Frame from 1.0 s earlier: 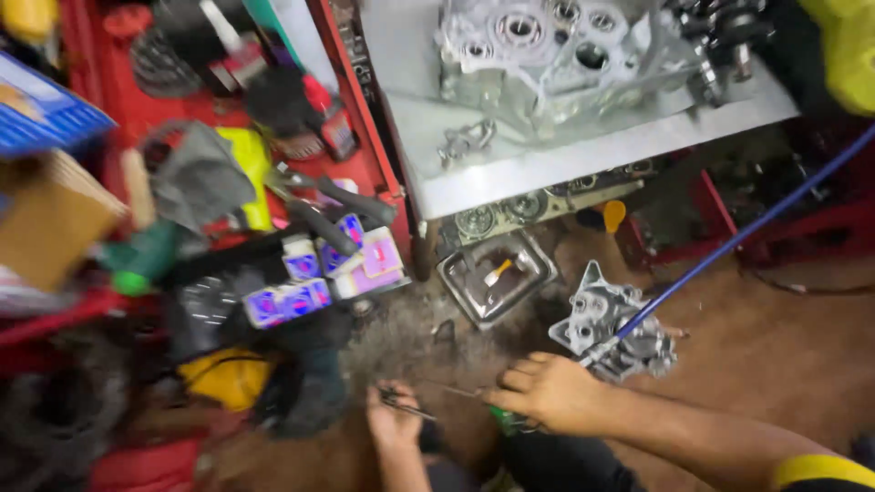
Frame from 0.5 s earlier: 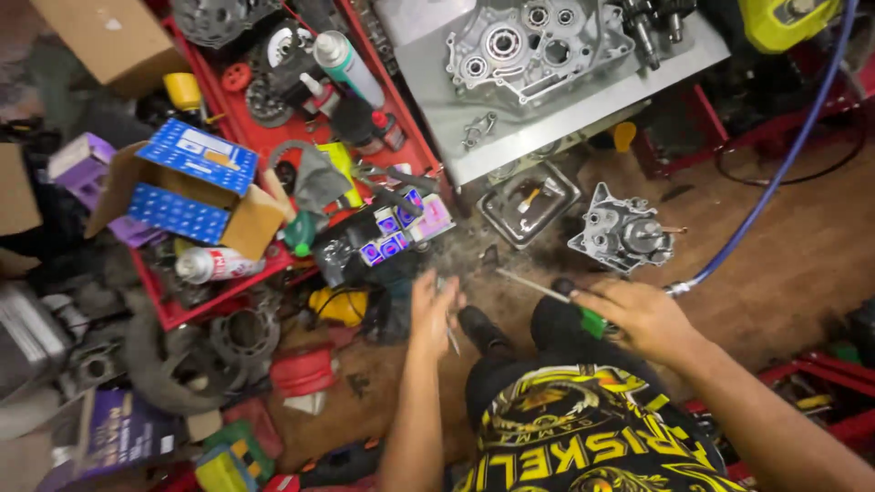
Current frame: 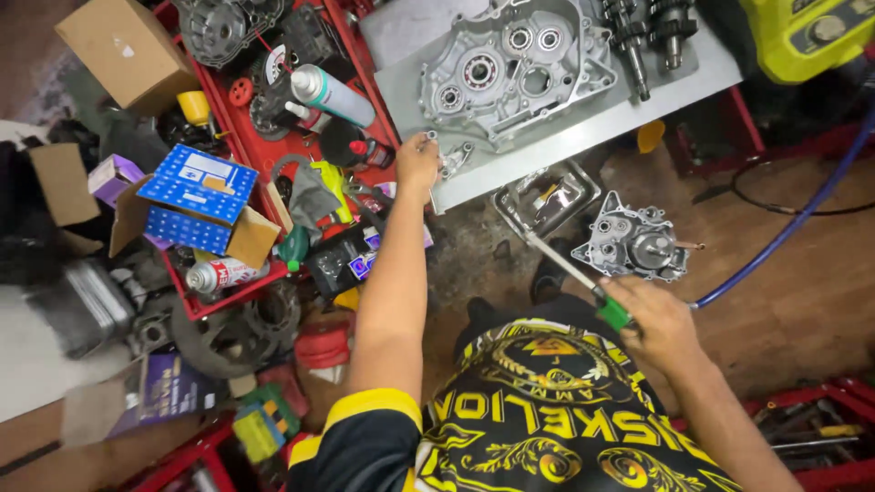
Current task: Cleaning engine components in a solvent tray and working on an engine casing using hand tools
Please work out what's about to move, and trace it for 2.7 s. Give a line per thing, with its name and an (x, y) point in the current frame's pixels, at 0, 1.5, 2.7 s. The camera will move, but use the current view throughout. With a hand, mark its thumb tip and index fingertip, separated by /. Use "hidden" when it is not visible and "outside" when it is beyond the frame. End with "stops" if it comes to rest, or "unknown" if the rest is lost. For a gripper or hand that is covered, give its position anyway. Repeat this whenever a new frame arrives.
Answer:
green air blow gun with blue hose: (611, 310) (654, 240) (604, 231)
thin metal rod: (431, 171) hidden (428, 127)
left hand: (437, 143)/(431, 136) (351, 177)/(379, 194) (359, 258)/(349, 249)
right hand: (610, 325)/(604, 283) (667, 250)/(666, 222) (659, 284)/(669, 281)

